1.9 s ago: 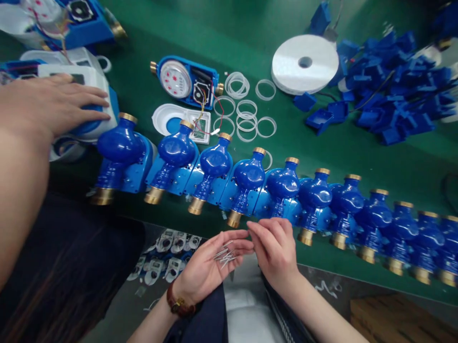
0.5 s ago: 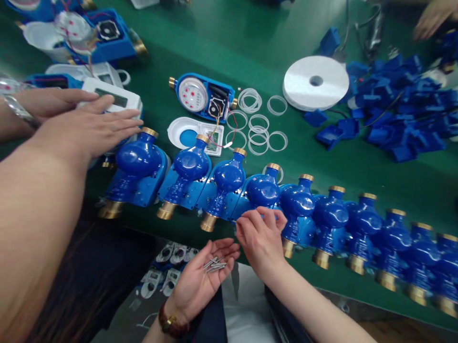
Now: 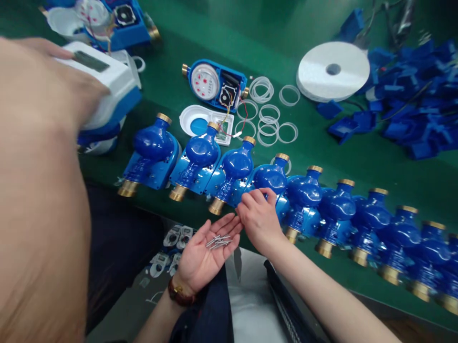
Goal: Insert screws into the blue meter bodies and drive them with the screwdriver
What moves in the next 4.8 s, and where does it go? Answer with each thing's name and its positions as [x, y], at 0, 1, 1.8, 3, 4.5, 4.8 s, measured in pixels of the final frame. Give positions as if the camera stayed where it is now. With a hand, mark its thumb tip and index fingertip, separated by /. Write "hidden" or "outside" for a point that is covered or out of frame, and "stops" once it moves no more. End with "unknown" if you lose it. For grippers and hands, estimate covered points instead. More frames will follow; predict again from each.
bunch of small silver screws: [218, 242] [215, 245] [214, 244] [204, 245] hidden [189, 239]
left hand: [213, 221]/[231, 215] [212, 224]/[227, 218] [211, 225]/[224, 217] [193, 234]/[201, 232] [190, 223]/[196, 225] [191, 221]/[193, 224]
right hand: [238, 205]/[242, 214] [238, 205]/[235, 209] [232, 209]/[236, 215] [213, 185]/[212, 189] [209, 188]/[213, 192] [207, 188]/[210, 191]

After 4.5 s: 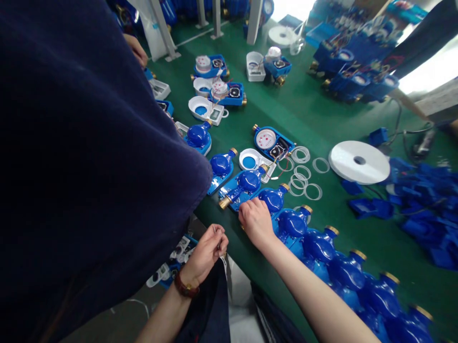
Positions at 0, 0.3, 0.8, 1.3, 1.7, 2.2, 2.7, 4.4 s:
bunch of small silver screws: hidden [217, 242] [212, 229] [207, 222] [203, 217] hidden hidden hidden
left hand: [224, 229]/[224, 234] [224, 229]/[223, 232] [221, 228]/[217, 230] [210, 214]/[211, 218] [208, 209]/[209, 213] [204, 209]/[207, 205] [206, 212]/[209, 208] [198, 200]/[195, 204]
right hand: [240, 209]/[241, 213] [238, 208]/[238, 212] [217, 228]/[215, 231] [209, 224]/[209, 223] [223, 190]/[223, 194] [218, 191]/[219, 197] [200, 216]/[195, 213] [199, 202]/[197, 202]

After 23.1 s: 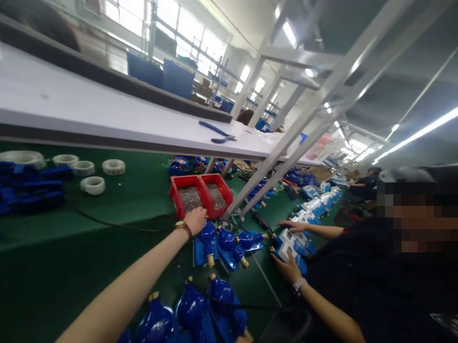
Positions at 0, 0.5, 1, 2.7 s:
black corded electric screwdriver: [286, 325] hidden hidden outside
black power adapter: [261, 222] [261, 222] [275, 209] [106, 195]
left hand: [211, 217]/[209, 209] [246, 230]/[242, 227] [256, 199]/[251, 199] [189, 257]/[200, 236]

